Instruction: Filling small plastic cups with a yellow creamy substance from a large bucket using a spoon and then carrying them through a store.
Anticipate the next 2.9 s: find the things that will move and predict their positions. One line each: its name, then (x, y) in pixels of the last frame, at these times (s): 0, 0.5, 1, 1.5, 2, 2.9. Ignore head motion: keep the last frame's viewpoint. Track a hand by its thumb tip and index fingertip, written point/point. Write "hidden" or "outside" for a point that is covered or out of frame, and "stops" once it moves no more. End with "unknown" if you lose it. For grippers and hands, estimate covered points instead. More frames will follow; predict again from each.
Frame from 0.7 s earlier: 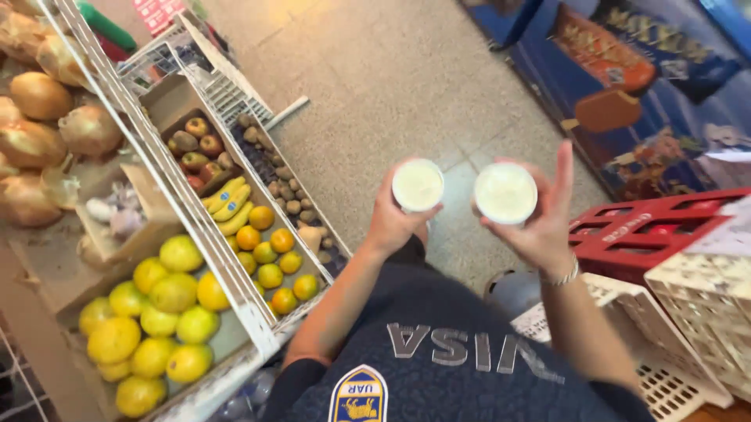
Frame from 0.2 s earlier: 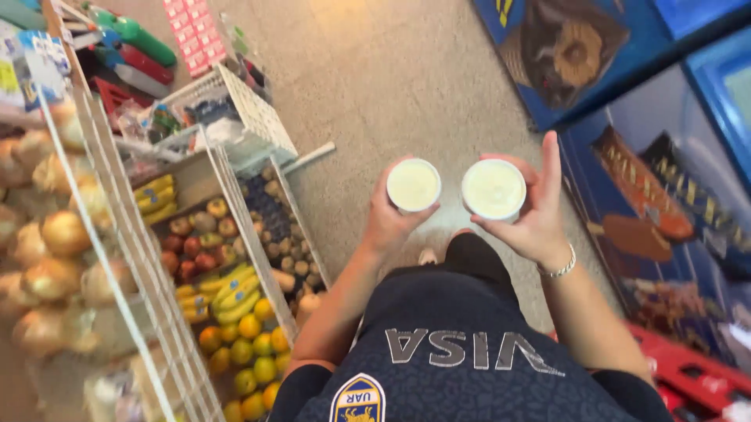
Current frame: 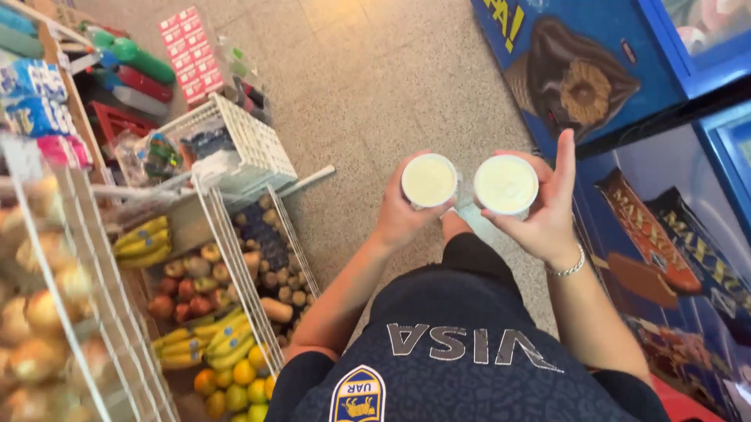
small plastic cup of yellow cream: (429, 181) outside outside outside outside outside
small plastic cup of yellow cream: (506, 185) outside outside outside outside outside
left hand: (453, 205)/(425, 152) outside outside outside outside outside
right hand: (478, 213)/(575, 130) outside outside outside outside outside

